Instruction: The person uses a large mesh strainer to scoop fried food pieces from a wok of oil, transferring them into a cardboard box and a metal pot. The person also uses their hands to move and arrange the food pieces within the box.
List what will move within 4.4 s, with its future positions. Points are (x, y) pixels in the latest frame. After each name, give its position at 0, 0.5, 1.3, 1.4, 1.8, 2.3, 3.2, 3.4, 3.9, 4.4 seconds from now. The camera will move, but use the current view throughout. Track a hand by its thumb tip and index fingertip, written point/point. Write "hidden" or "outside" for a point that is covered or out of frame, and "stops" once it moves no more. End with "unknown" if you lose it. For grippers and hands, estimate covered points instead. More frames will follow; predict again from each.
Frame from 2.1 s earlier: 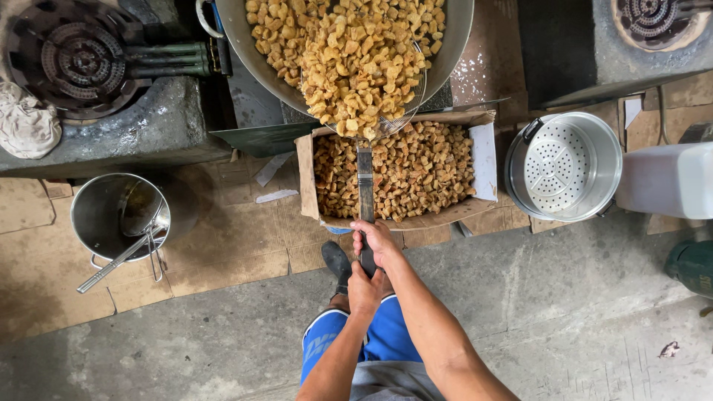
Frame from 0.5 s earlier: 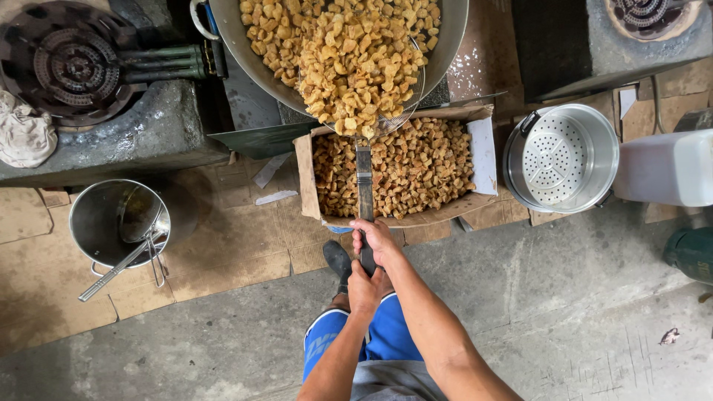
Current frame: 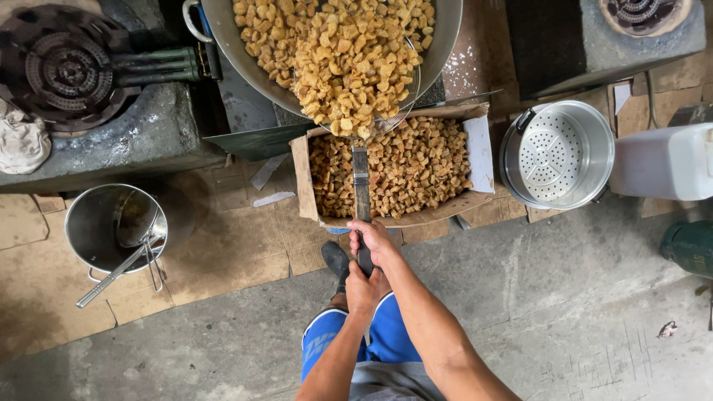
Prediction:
long-handled wire mesh strainer: (358, 95) (387, 100) (558, 169) (559, 175) (560, 187) (567, 187) (493, 23) outside outside outside
left hand: (378, 268)/(360, 268) (375, 277)/(359, 275) (469, 270)/(454, 264) (470, 267)/(457, 260) (492, 269)/(484, 265) (487, 279)/(480, 263) (409, 209)/(404, 197) (376, 235)/(368, 225) (370, 162)/(349, 141) (357, 144)/(342, 126)
right hand: (349, 223)/(354, 229) (357, 228)/(360, 231) (486, 230)/(485, 233) (490, 228)/(488, 228) (501, 234)/(498, 236) (517, 251)/(523, 253) (493, 161)/(504, 156) (487, 87)/(499, 82) (438, 67)/(445, 61) (483, 63)/(496, 56)

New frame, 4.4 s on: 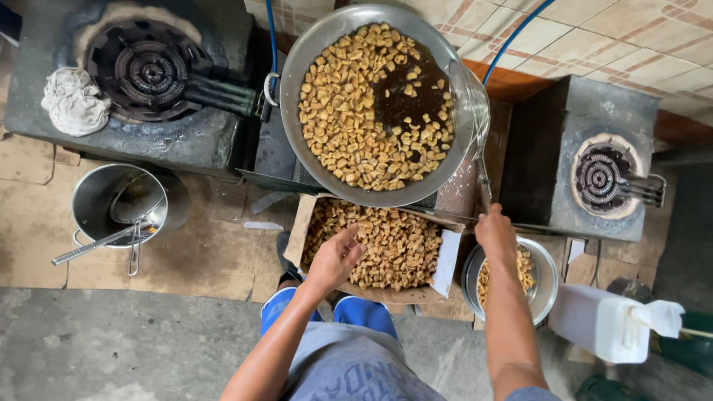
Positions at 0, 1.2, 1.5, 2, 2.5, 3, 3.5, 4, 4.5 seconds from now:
long-handled wire mesh strainer: (472, 123) (389, 132) (444, 73) (389, 87) (385, 132) (452, 116) (415, 159) (387, 112) (394, 138)
left hand: (363, 247)/(356, 225) (353, 233)/(351, 217) (354, 233)/(355, 215) (360, 218)/(357, 193) (361, 221)/(357, 202) (364, 225)/(362, 206) (362, 227)/(360, 208) (361, 242)/(359, 222) (381, 299)/(371, 275)
right hand: (481, 213)/(491, 211) (431, 211)/(439, 209) (488, 155)/(502, 153) (458, 147)/(467, 141) (436, 217)/(438, 216) (464, 213)/(475, 214) (407, 225)/(406, 230) (379, 196)/(377, 204) (378, 249)/(376, 255)

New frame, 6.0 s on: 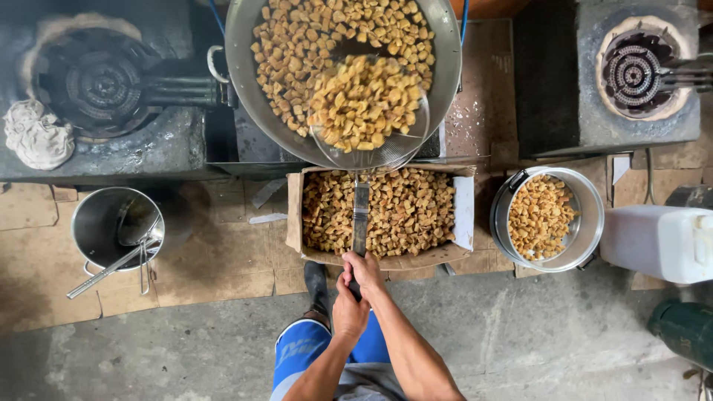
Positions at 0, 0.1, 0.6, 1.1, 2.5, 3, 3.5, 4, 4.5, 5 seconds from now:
long-handled wire mesh strainer: (367, 128) (371, 127) (342, 126) (343, 128) (345, 140) (348, 141) (348, 140) (351, 143) (371, 142) (481, 181)
left hand: (366, 293)/(341, 274) (360, 296)/(336, 275) (343, 296)/(321, 280) (341, 296)/(318, 278) (339, 299)/(317, 280) (339, 299)/(316, 280) (340, 299)/(317, 280) (337, 302)/(314, 281) (343, 302)/(320, 278) (397, 310)/(383, 283)
right hand: (345, 254)/(347, 264) (342, 256)/(343, 266) (323, 256)/(325, 263) (320, 257)/(323, 264) (319, 258)/(322, 264) (319, 259)/(322, 264) (319, 258)/(321, 265) (318, 260)/(320, 265) (330, 259)/(332, 266) (405, 269)/(405, 273)

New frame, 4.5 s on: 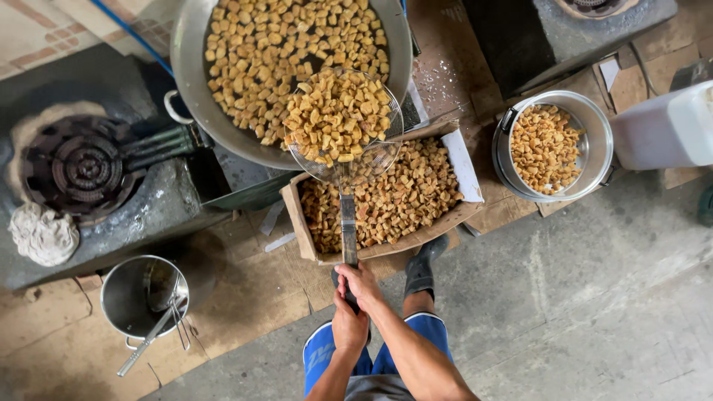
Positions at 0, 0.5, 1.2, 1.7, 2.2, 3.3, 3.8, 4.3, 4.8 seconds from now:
long-handled wire mesh strainer: (344, 143) (465, 147) (592, 199) (572, 190) (613, 173) (313, 28) (305, 11) (354, 64) (286, 102)
left hand: (364, 304)/(336, 288) (419, 298)/(398, 275) (511, 286)/(504, 264) (497, 285)/(494, 285) (532, 296)/(515, 274) (309, 175)/(291, 152) (295, 169)/(284, 151) (291, 168)/(283, 153) (291, 191)/(282, 173)
right hand: (337, 266)/(341, 273) (414, 255)/(416, 259) (513, 255)/(512, 260) (520, 255)/(526, 256) (532, 251)/(529, 254) (373, 82)/(380, 75) (420, 79)/(425, 63) (418, 136)/(425, 136) (335, 172)/(336, 179)

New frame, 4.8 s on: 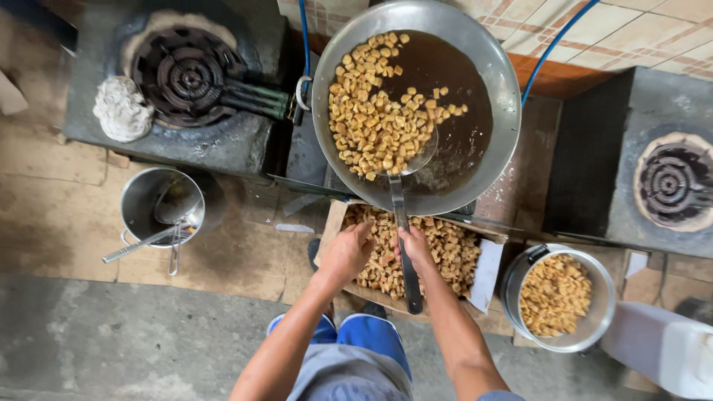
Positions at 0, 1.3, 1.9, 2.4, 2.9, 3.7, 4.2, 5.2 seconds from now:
long-handled wire mesh strainer: (396, 145) (413, 189) (407, 179) (409, 185) (407, 188) (412, 187) (412, 193) (416, 195)
left hand: (372, 241)/(371, 220) (414, 288)/(402, 276) (414, 286)/(392, 277) (412, 290)/(398, 286) (412, 294)/(401, 291) (413, 299)/(401, 296) (410, 304)/(396, 300) (401, 307)/(387, 300)
right hand: (400, 227)/(397, 233) (414, 294)/(408, 302) (397, 289)/(392, 290) (394, 301)/(393, 302) (396, 305)/(395, 309) (398, 311)/(396, 317) (393, 312)/(393, 317) (382, 312)/(380, 319)

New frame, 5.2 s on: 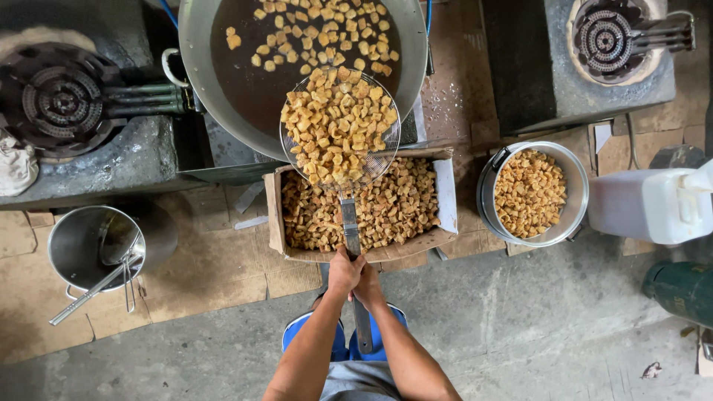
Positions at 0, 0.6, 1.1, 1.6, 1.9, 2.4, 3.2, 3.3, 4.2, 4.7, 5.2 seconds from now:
long-handled wire mesh strainer: (341, 141) (343, 142) (343, 141) (341, 141) (343, 141) (343, 144) (405, 148) (434, 158) (551, 228) (561, 233) (523, 132)
left hand: (363, 257)/(349, 256) (361, 258)/(348, 253) (359, 258)/(347, 254) (358, 258)/(346, 255) (358, 258)/(345, 257) (359, 258)/(345, 258) (395, 267)/(381, 265) (412, 273)/(397, 269) (497, 299)/(495, 301) (499, 304)/(498, 303) (486, 267)/(477, 259)
right hand: (345, 268)/(345, 275) (344, 268)/(343, 274) (341, 268)/(343, 273) (340, 268)/(340, 274) (339, 268)/(338, 272) (339, 269)/(340, 270) (380, 274)/(380, 273) (396, 278)/(395, 277) (499, 298)/(504, 297) (500, 302)/(500, 305) (479, 270)/(479, 267)

